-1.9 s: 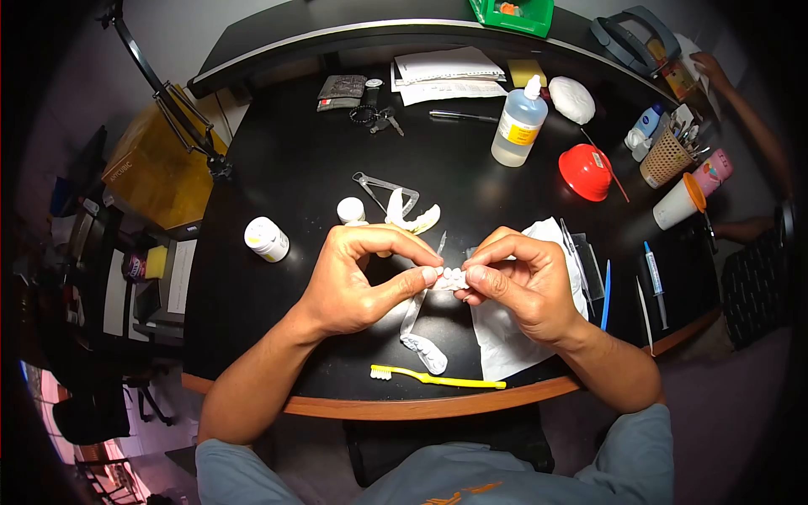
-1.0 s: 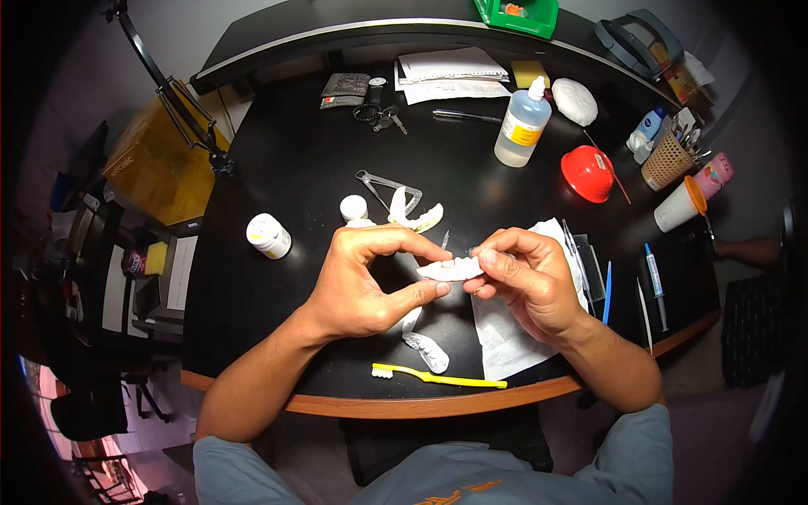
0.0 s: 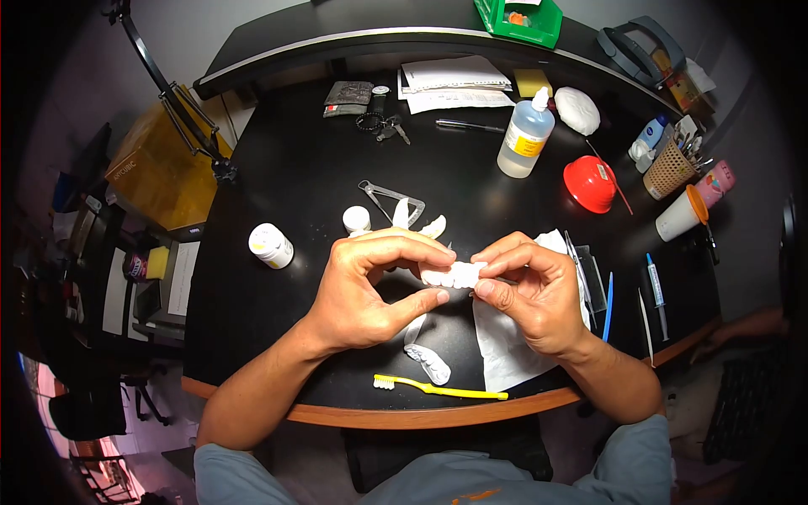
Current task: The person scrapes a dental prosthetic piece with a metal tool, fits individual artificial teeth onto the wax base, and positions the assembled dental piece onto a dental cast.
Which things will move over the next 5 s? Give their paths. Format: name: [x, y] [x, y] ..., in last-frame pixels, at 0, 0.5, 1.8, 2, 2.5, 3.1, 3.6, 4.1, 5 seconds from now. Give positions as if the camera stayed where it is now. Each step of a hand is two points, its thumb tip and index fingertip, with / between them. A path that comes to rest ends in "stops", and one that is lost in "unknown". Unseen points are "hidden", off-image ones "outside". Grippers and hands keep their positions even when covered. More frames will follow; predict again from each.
right hand: [477, 292]/[480, 278] [477, 294]/[480, 279] [476, 295]/[480, 279] [478, 298]/[483, 286] [479, 298]/[483, 289] [480, 299]/[485, 289] [487, 295]/[485, 272] [485, 296]/[484, 273] [492, 272]/[477, 274]

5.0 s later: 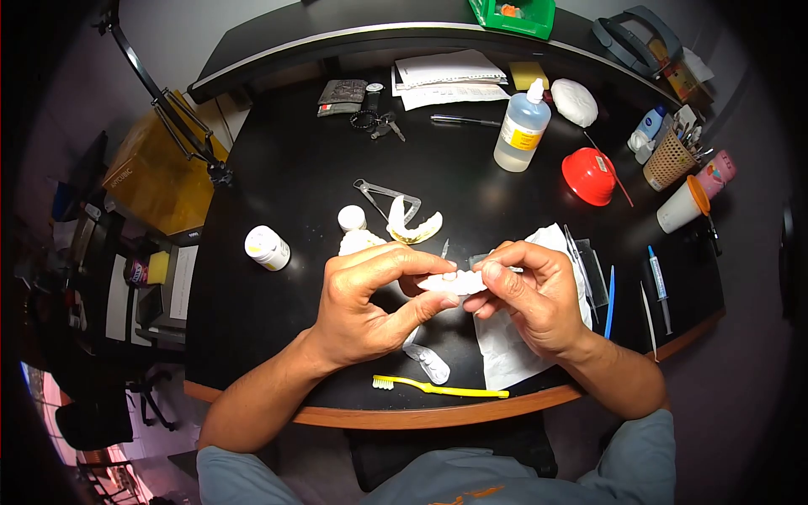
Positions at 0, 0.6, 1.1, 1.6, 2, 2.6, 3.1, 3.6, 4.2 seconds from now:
right hand: [488, 269]/[474, 272] [487, 268]/[472, 273] [486, 270]/[471, 273] [486, 277]/[477, 274] [485, 282]/[479, 276] [484, 276]/[472, 275] [484, 277]/[472, 276] [484, 278]/[477, 269] [479, 285]/[480, 273]

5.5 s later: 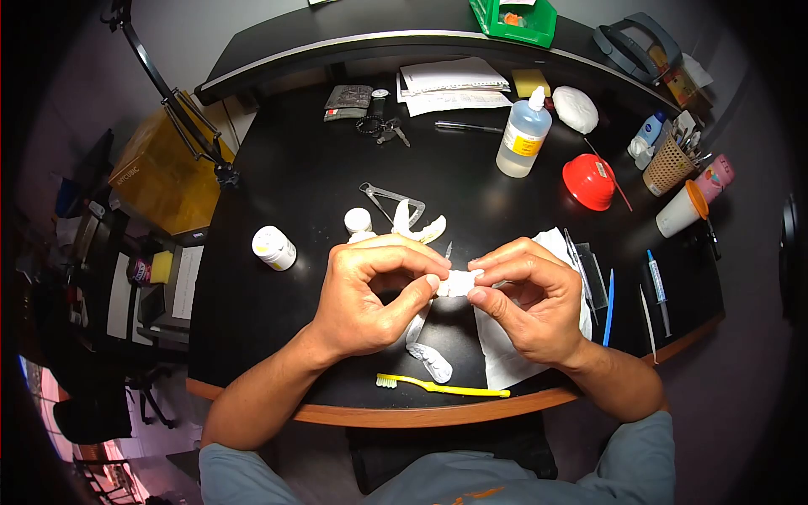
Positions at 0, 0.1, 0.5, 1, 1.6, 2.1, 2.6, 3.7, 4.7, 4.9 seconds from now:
white partial dental cast: [457, 283] [457, 282] [456, 283] [455, 281] [454, 283] [455, 266] [449, 271] [457, 281] [449, 289] [449, 287]
small artificial tooth crown: [443, 289] [442, 289] [451, 276] [452, 274] [453, 275] [460, 260] [458, 269] [460, 290] stops
left hand: [430, 282]/[443, 276] [430, 281]/[443, 274] [442, 301]/[450, 262] [446, 300]/[453, 267] [446, 300]/[451, 264] [447, 287]/[445, 232] [447, 289]/[449, 235] [448, 297]/[459, 270] [443, 315]/[462, 269] [441, 313]/[460, 267]
right hand: [472, 294]/[476, 282] [473, 294]/[477, 282] [489, 271]/[483, 264] [486, 265]/[478, 264] [484, 268]/[476, 267] [468, 300]/[476, 279] [466, 303]/[464, 282] [468, 299]/[476, 281] stops

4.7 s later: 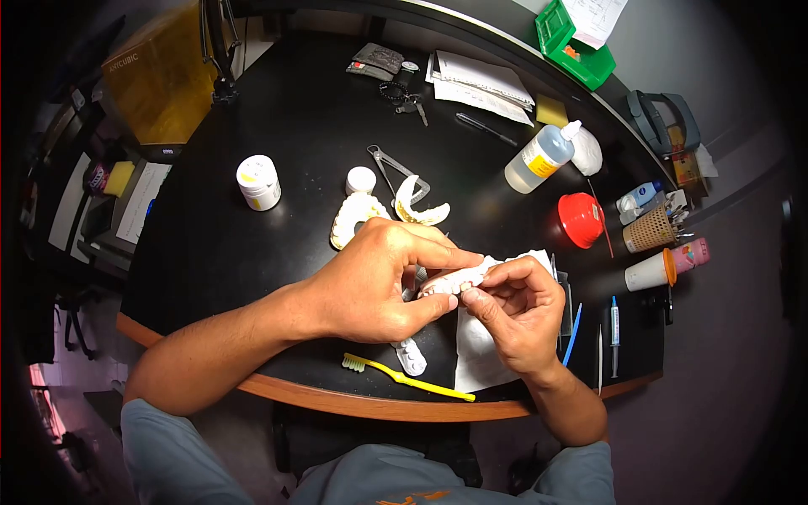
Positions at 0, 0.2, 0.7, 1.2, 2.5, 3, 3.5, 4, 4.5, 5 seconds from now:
left hand: [446, 306]/[477, 263] [443, 303]/[474, 261] [444, 304]/[472, 263] [457, 290]/[481, 265] [458, 308]/[485, 262] [461, 320]/[476, 261] [460, 319]/[471, 261] [460, 314]/[472, 259] [461, 313]/[468, 256] [456, 308]/[476, 256]
right hand: [469, 293]/[483, 281] [470, 293]/[483, 281] [471, 293]/[482, 280] [471, 297]/[477, 281] [470, 303]/[475, 294] [473, 299]/[477, 291] [470, 303]/[475, 291] [469, 298]/[468, 296] stops

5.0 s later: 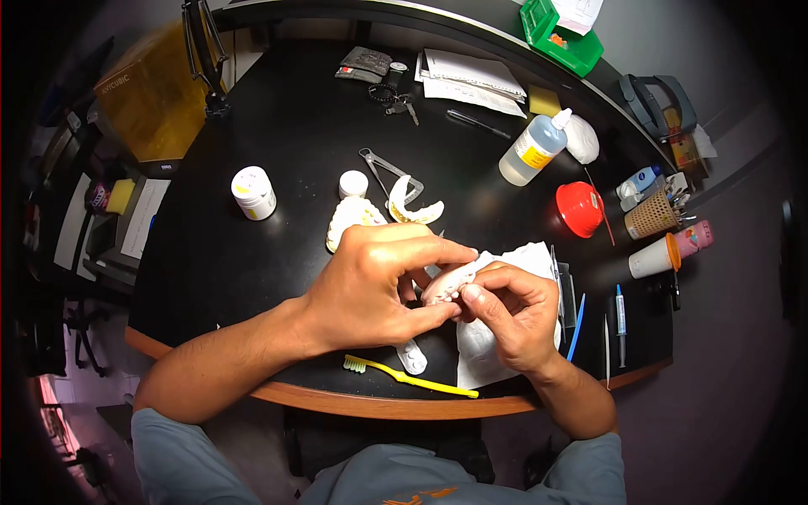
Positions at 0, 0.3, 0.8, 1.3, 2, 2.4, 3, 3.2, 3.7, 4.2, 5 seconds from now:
right hand: [464, 294]/[460, 294] [457, 301]/[459, 298] [460, 305]/[462, 299] [466, 297]/[470, 286] [466, 298]/[475, 285] [469, 299]/[484, 283] [464, 301]/[481, 284] [465, 301]/[481, 285] [464, 300]/[479, 286] [464, 298]/[476, 283] [458, 308]/[461, 276]

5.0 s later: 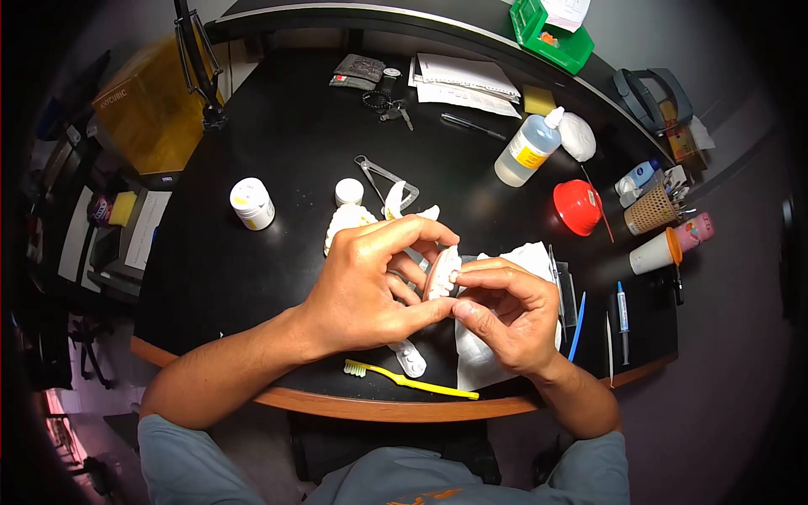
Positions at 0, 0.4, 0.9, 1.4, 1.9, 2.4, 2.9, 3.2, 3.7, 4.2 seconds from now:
white partial dental cast: [443, 274] [439, 266] [443, 256] [455, 251] [454, 255] [450, 273] [444, 280] [445, 280] [446, 289] [410, 315]
small artificial tooth crown: [453, 276] [449, 270] hidden hidden hidden [446, 267] [437, 274] [438, 273] [433, 275] [432, 259]
left hand: [448, 303]/[453, 242] [452, 297]/[450, 230] [458, 287]/[442, 225] [440, 270]/[438, 216] [442, 270]/[438, 220] [439, 287]/[443, 258] [436, 283]/[442, 266] [437, 282]/[442, 268] [431, 282]/[431, 271] [426, 262]/[428, 250]
right hand: [453, 311]/[455, 279] [444, 320]/[449, 275] [449, 300]/[454, 259] [468, 283]/[469, 252] [465, 288]/[469, 255] [466, 290]/[467, 263] [461, 291]/[460, 269] [462, 290]/[462, 268] [455, 298]/[454, 279] [433, 333]/[421, 322]

